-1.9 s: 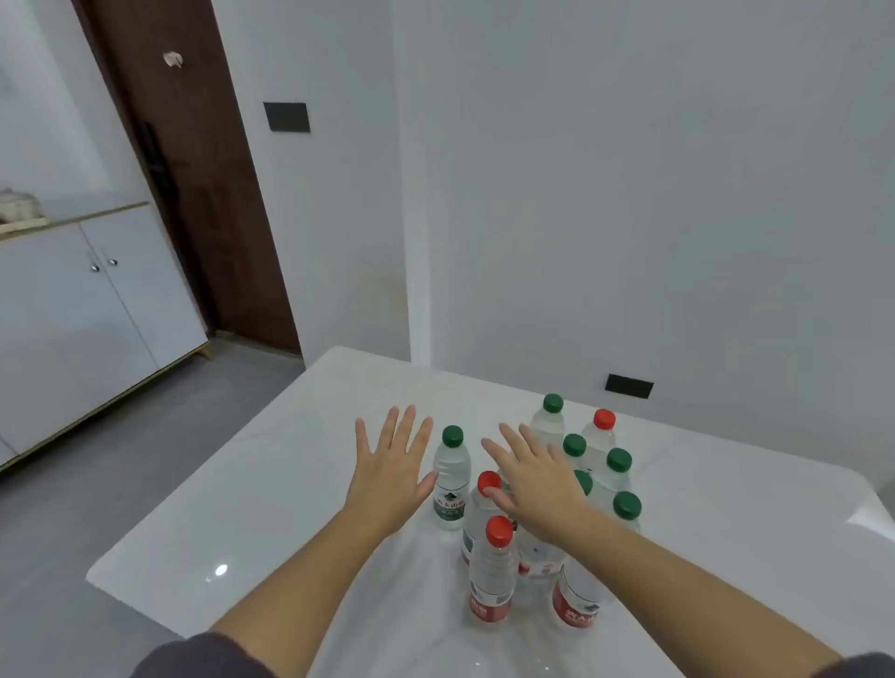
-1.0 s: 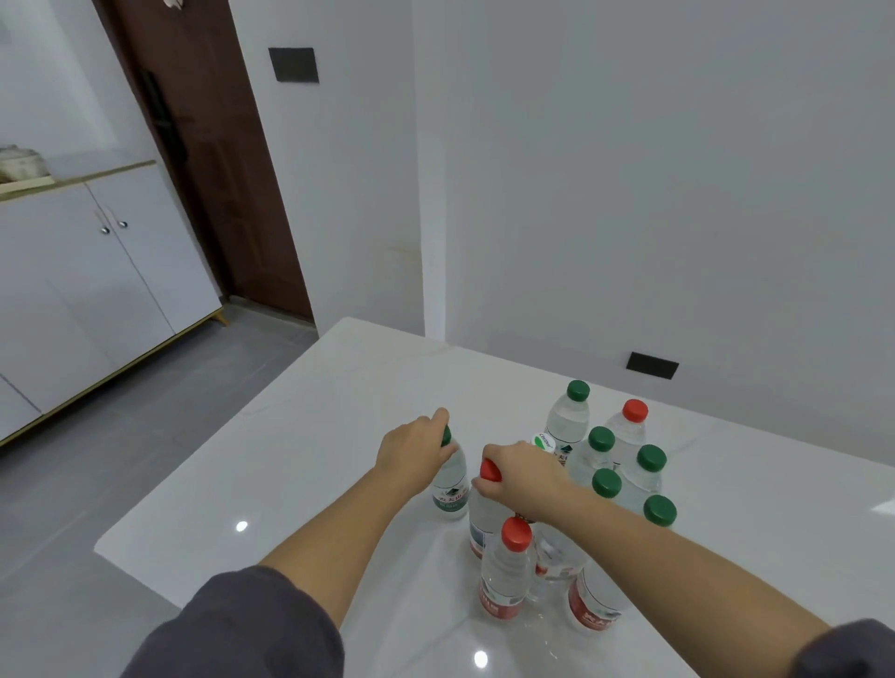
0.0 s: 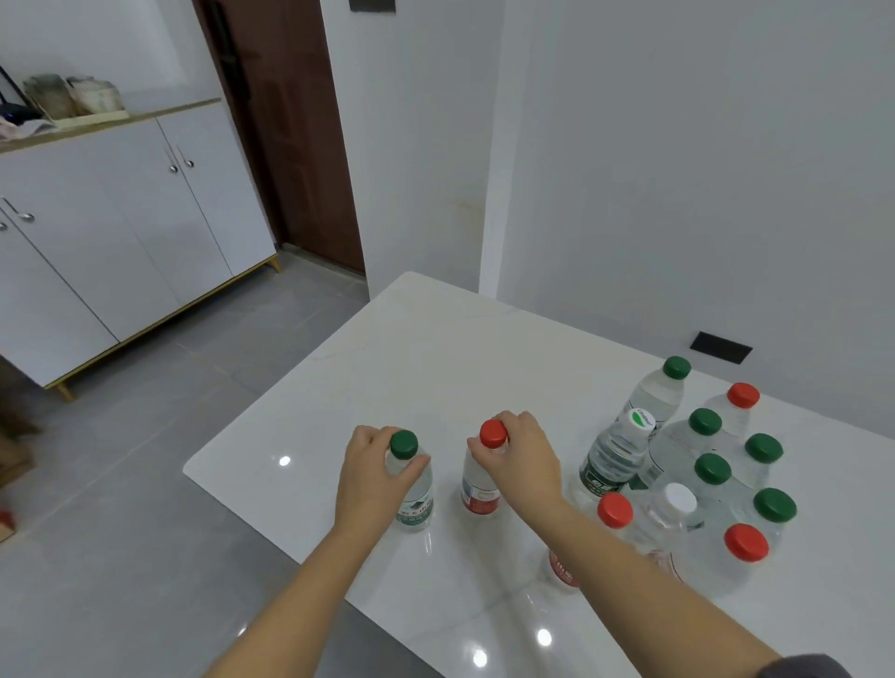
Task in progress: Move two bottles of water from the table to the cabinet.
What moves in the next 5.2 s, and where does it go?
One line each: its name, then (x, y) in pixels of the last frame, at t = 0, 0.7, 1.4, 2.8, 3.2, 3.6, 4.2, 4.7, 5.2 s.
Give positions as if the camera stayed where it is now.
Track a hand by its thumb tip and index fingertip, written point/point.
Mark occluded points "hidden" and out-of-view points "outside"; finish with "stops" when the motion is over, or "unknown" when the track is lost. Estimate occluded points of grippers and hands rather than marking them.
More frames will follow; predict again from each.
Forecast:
green-capped water bottle: (411, 484) (410, 485) (392, 417) outside outside outside outside outside outside
red-capped water bottle: (482, 472) (490, 471) (524, 398) (12, 174) outside outside outside outside (64, 69)
left hand: (425, 455)/(411, 439) (441, 518)/(407, 485) (438, 483)/(403, 454) outside outside outside outside outside (41, 127)/(8, 110)
right hand: (472, 438)/(486, 432) (458, 505)/(497, 462) (473, 461)/(501, 427) (68, 361)/(122, 252) outside outside outside outside/(19, 139) (80, 126)/(92, 97)

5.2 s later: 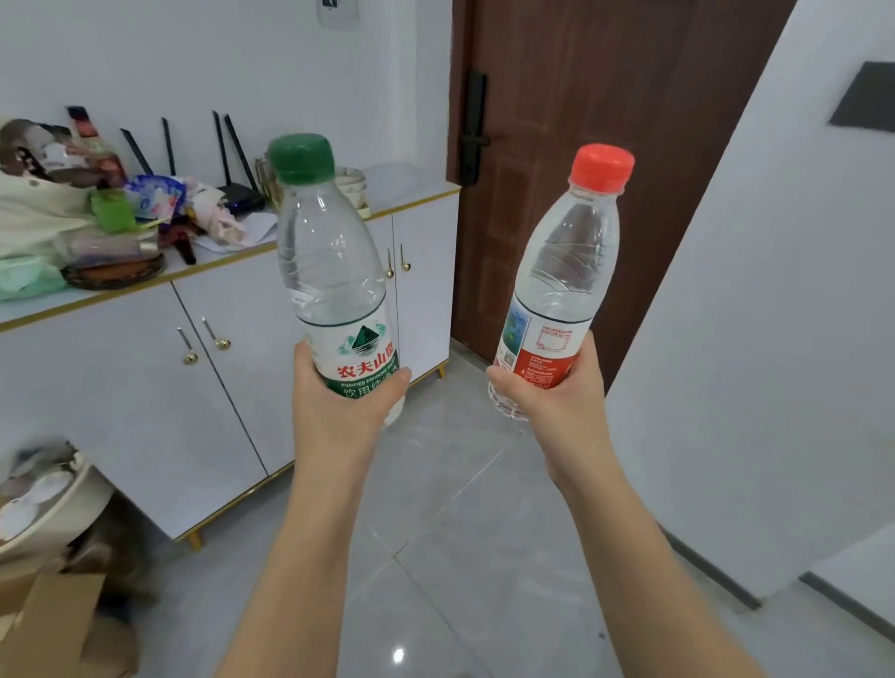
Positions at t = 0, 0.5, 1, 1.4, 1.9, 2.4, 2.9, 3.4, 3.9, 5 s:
green-capped water bottle: (338, 282) (418, 187) (420, 124) (430, 123) (428, 124) (410, 136) (404, 143) (396, 133) (386, 128) (387, 122)
red-capped water bottle: (559, 284) (534, 189) (493, 136) (482, 131) (468, 124) (437, 139) (423, 140) (411, 133) (401, 124) (401, 121)
left hand: (413, 374)/(356, 334) (457, 253)/(420, 225) (445, 176)/(419, 154) (446, 167)/(427, 148) (445, 160)/(428, 148) (423, 168)/(408, 159) (416, 174)/(400, 165) (408, 163)/(393, 154) (397, 157)/(384, 153) (405, 168)/(383, 158)
right hand: (489, 373)/(541, 319) (493, 254)/(525, 217) (464, 185)/(490, 161) (461, 172)/(481, 151) (454, 159)/(465, 143) (428, 172)/(435, 157) (416, 171)/(422, 159) (407, 162)/(416, 154) (400, 153)/(410, 152) (417, 165)/(417, 155)

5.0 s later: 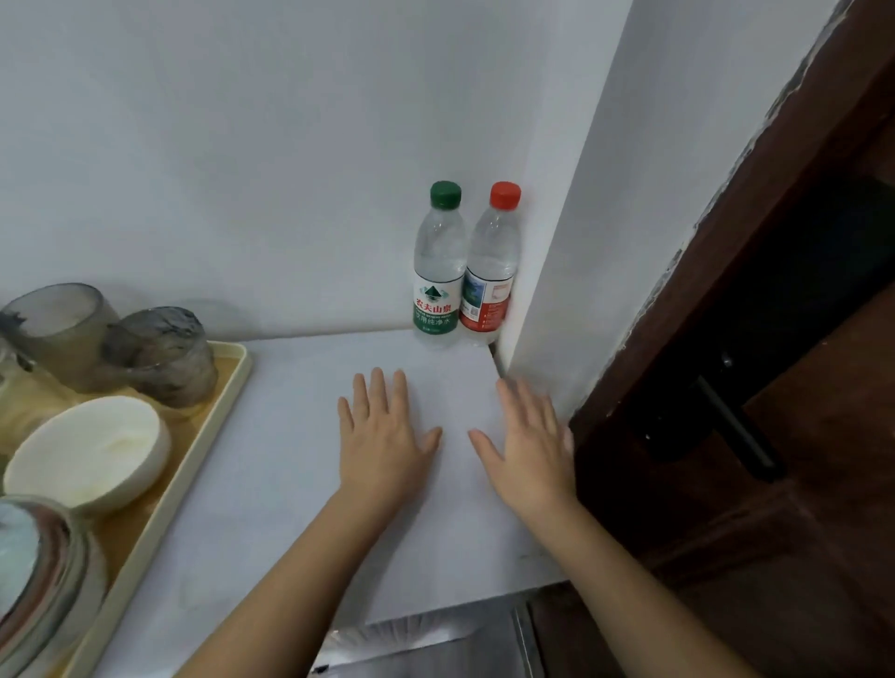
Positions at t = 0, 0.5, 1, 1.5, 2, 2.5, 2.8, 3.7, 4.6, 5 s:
left hand: (436, 418)/(391, 364) (383, 644)/(299, 604) outside unknown
right hand: (474, 426)/(503, 376) (411, 572)/(402, 479) outside unknown

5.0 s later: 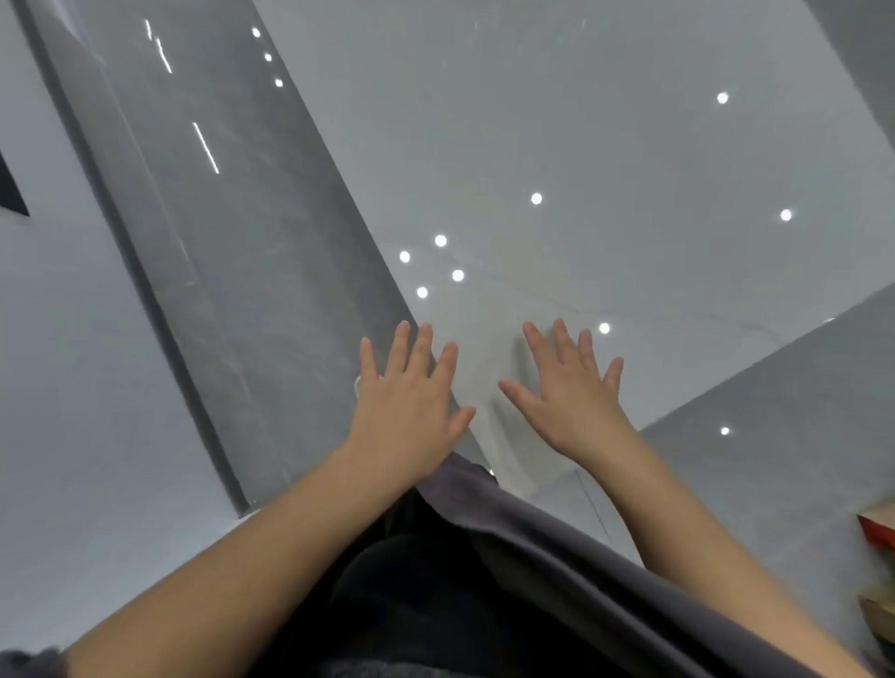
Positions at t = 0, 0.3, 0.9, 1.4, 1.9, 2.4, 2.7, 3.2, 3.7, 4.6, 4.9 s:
green-capped water bottle: hidden outside outside outside outside outside (288, 14) outside hidden hidden hidden
left hand: (474, 397)/(450, 330) (379, 292)/(366, 236) (259, 29)/outside outside outside outside outside outside unknown
right hand: (504, 375)/(530, 319) (423, 283)/(456, 237) (325, 72)/(382, 55) outside outside outside outside outside unknown

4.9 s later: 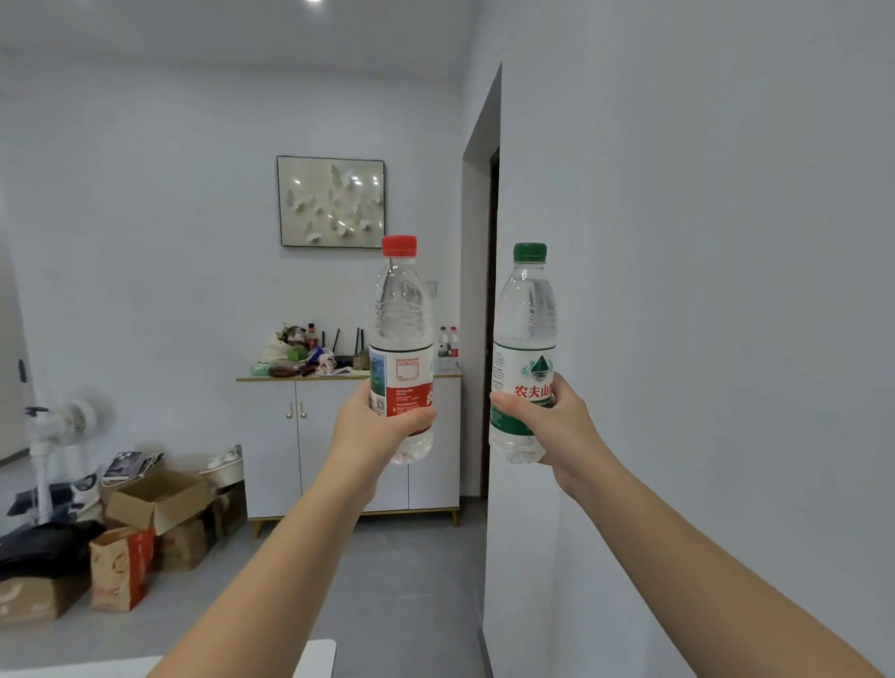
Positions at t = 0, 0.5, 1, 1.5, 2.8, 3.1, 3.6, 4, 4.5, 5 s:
red-capped water bottle: (401, 350) (420, 329) (411, 322) (392, 310) (414, 317) (420, 327) (424, 345) stops
green-capped water bottle: (523, 352) (490, 339) (455, 324) (430, 319) (434, 320) (438, 330) (439, 346) (437, 347) stops
left hand: (438, 411)/(411, 380) (446, 368)/(424, 347) (428, 351)/(412, 335) (406, 332)/(395, 321) (421, 333)/(415, 326) (426, 344)/(421, 338) (429, 361)/(424, 358) stops
right hand: (494, 397)/(511, 370) (469, 366)/(487, 348) (440, 342)/(456, 330) (419, 334)/(429, 323) (428, 331)/(435, 324) (432, 342)/(440, 336) (435, 361)/(440, 355) stops

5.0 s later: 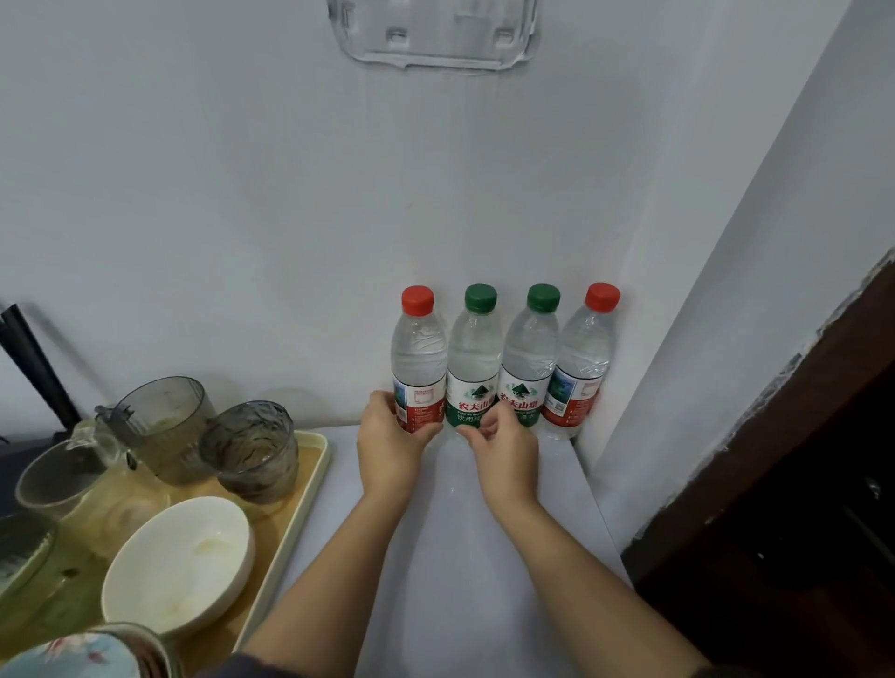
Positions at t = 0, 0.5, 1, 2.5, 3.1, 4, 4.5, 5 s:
left hand: (439, 425)/(404, 407) (438, 437)/(387, 404) (457, 644)/(376, 563) unknown
right hand: (461, 427)/(484, 430) (469, 435)/(486, 426) (482, 586)/(478, 500) unknown

